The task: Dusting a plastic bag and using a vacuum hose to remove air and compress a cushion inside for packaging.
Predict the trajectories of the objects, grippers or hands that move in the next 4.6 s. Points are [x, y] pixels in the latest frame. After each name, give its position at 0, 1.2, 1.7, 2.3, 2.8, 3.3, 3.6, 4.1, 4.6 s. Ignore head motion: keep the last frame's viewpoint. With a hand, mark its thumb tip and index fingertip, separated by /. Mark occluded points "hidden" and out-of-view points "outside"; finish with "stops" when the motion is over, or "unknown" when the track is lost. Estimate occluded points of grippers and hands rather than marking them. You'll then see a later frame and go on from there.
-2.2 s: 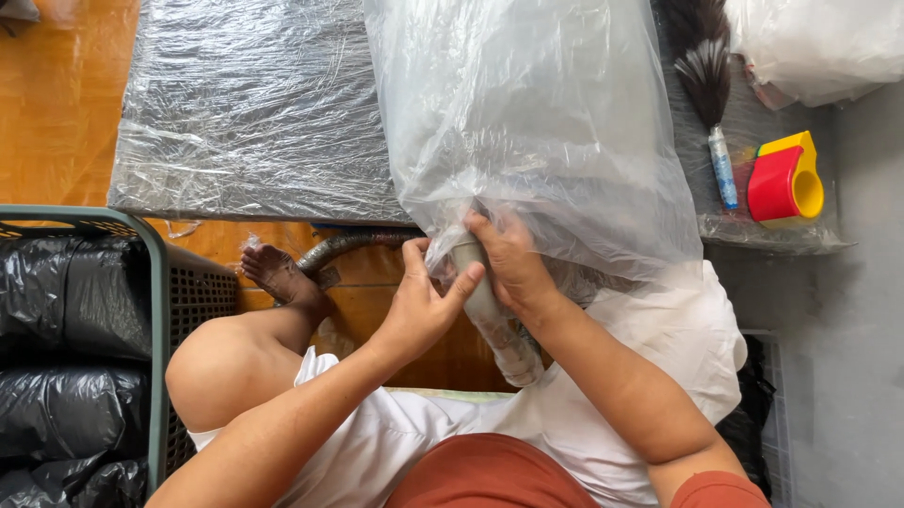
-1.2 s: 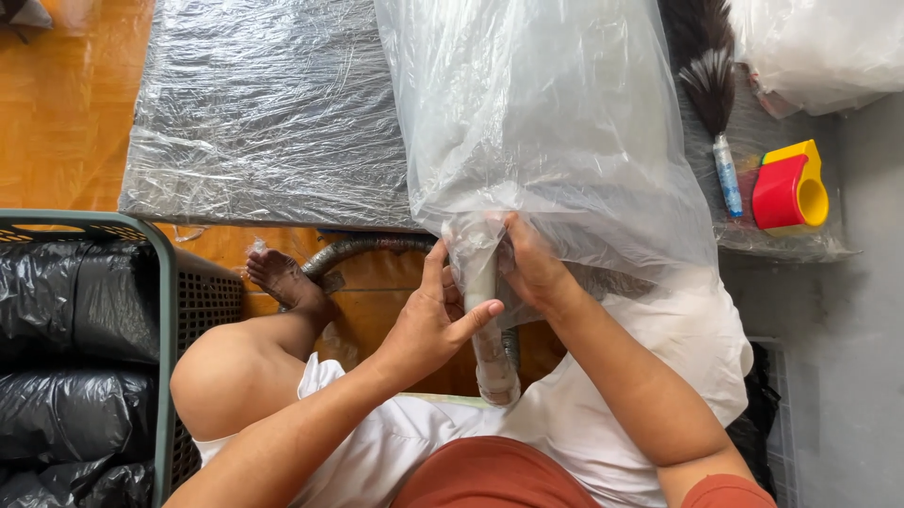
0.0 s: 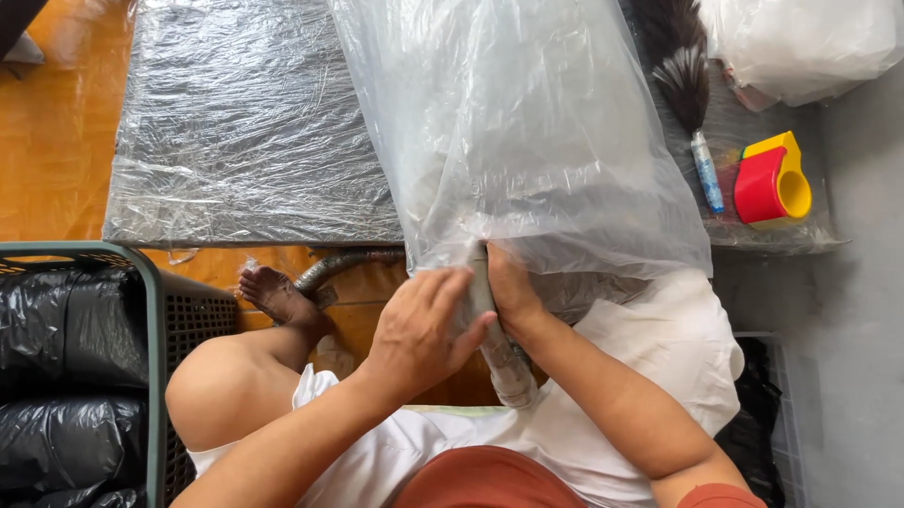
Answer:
left hand: [491, 315]/[475, 269] [493, 316]/[452, 245] [492, 316]/[449, 246] [497, 308]/[454, 257] [495, 315]/[451, 275] [434, 270]/[421, 275] [460, 334]/[435, 324] [463, 229]/[452, 235] [453, 247]/[457, 246]
right hand: [477, 244]/[465, 245] [491, 237]/[471, 221] [492, 222]/[478, 219] [486, 249]/[481, 239] [467, 248]/[466, 241] [469, 248]/[469, 230] [473, 293]/[482, 222] [466, 255]/[474, 221] [456, 257]/[463, 234]

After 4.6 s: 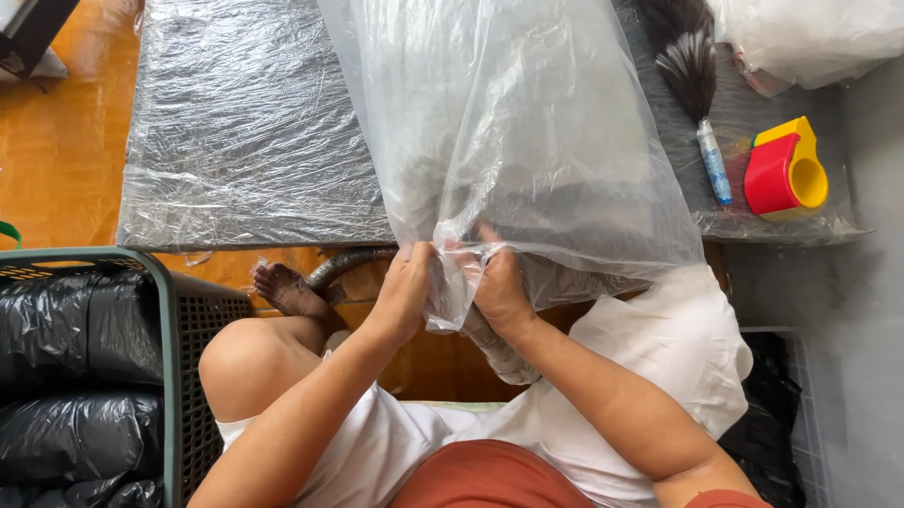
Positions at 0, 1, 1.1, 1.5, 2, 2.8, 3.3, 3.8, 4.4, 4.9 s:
clear plastic bag with white cushion: [508, 141] [498, 137] [502, 139] [506, 148] [509, 144] [511, 154] [491, 156] [498, 154] [491, 154] [488, 164]
gray vacuum hose with nozzle: [492, 343] [483, 347] [479, 346] [476, 352] [484, 348] [473, 353] [469, 357] [468, 361] [457, 359] [459, 358]
left hand: [441, 242]/[449, 241] [452, 215]/[456, 223] [453, 216]/[458, 223] [459, 209]/[467, 217] [491, 254]/[471, 238] [471, 264]/[465, 252] [463, 266]/[462, 265] [460, 267]/[460, 267] [451, 265]/[452, 266] [453, 265]/[457, 266]
right hand: [444, 251]/[452, 229] [464, 254]/[452, 234] [468, 264]/[460, 252] [497, 288]/[534, 230] [489, 308]/[475, 288] [579, 253]/[588, 237] [538, 209]/[552, 193] [543, 223]/[557, 218] [546, 276]/[565, 282] [530, 257]/[525, 231]

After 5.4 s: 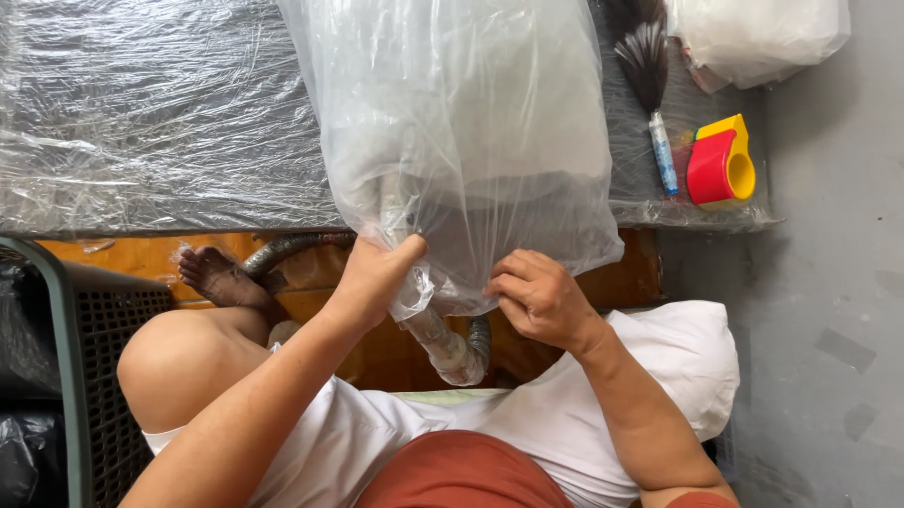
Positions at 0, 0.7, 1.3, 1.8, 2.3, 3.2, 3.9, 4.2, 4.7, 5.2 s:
clear plastic bag with white cushion: [458, 141] [457, 140] [457, 138] [454, 136] [448, 137] [450, 140] [440, 135] [434, 129] [432, 122] [432, 118]
gray vacuum hose with nozzle: [441, 343] [437, 344] [437, 345] [438, 345] [434, 346] [443, 344] [457, 334] [457, 331] [468, 323] [476, 318]
left hand: [432, 246]/[433, 243] [434, 246]/[428, 240] [434, 249]/[426, 240] [436, 251]/[426, 239] [436, 252]/[423, 241] [434, 250]/[419, 236] [440, 247]/[419, 231] [444, 246]/[426, 228] [447, 242]/[439, 232] [454, 233]/[436, 244]
right hand: [497, 285]/[493, 295] [545, 221]/[554, 216] [562, 206]/[540, 222] [527, 218]/[532, 232] [505, 221]/[530, 233] [497, 223]/[487, 245] [474, 228]/[471, 237] [446, 259]/[451, 232] [444, 245]/[435, 241] [394, 275]/[417, 226]

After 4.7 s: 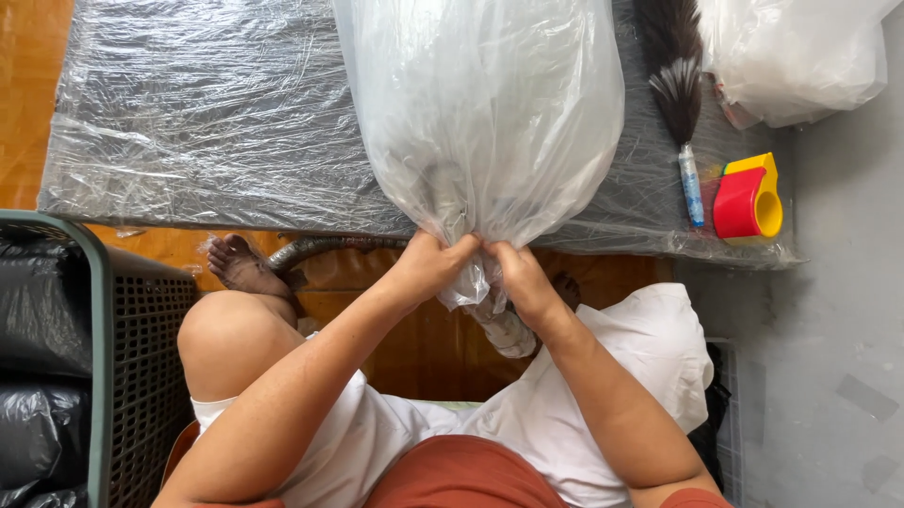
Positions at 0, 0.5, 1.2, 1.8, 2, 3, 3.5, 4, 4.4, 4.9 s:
clear plastic bag with white cushion: [483, 124] [485, 120] [486, 119] [483, 123] [484, 124] [449, 187] [429, 225] [426, 207] [450, 122] [442, 114]
gray vacuum hose with nozzle: [497, 323] [507, 319] [516, 321] [498, 330] [494, 329] [480, 339] [463, 342] [464, 340] [454, 371] [451, 380]
left hand: [486, 241]/[477, 231] [495, 232]/[473, 243] [450, 232]/[441, 244] [453, 277]/[454, 278] [468, 298]/[454, 267] [81, 504]/[79, 502] outside outside outside [383, 191]/[339, 135]
right hand: [482, 245]/[472, 241] [434, 266]/[458, 223] [448, 268]/[466, 227] [434, 255]/[450, 227] [437, 257]/[450, 236] [450, 254]/[454, 255] [429, 253]/[434, 256] [427, 249]/[431, 248] [415, 277]/[428, 292] [388, 292]/[404, 315]

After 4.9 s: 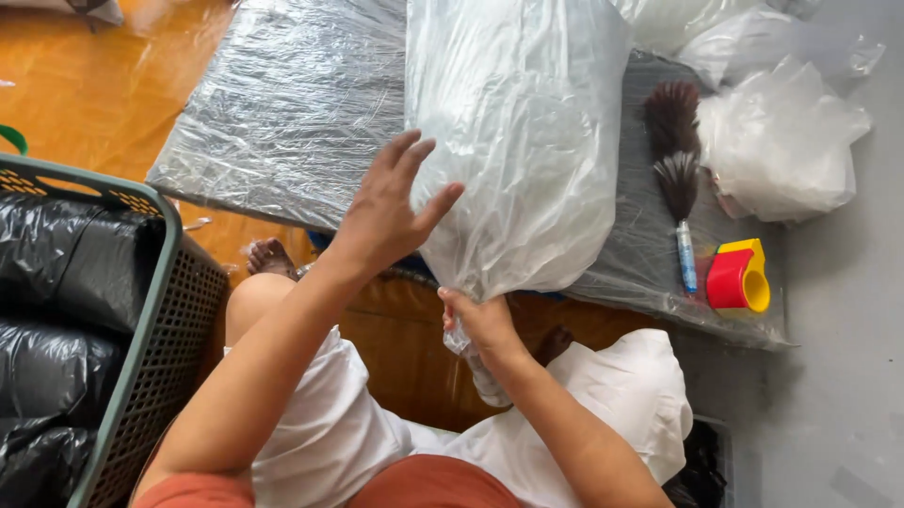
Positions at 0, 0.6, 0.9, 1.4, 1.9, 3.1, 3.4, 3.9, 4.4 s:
clear plastic bag with white cushion: [514, 141] [533, 147] [536, 148] [535, 143] [534, 136] [534, 141] [533, 143] [534, 157] [534, 156]
gray vacuum hose with nozzle: [482, 375] [489, 357] [492, 357] [489, 356] stops
left hand: [458, 191]/[429, 144] [512, 157]/[486, 94] [515, 153]/[489, 91] [514, 157]/[489, 94] [513, 156]/[490, 96] [513, 160]/[490, 106] [516, 161]/[492, 105] [513, 164]/[491, 110] [513, 168]/[493, 115]
right hand: [439, 286]/[449, 309] [449, 295]/[448, 294] [450, 294]/[451, 288] [449, 293]/[450, 288] [448, 291]/[448, 295] [448, 294]/[448, 291] [443, 284]/[449, 313] stops

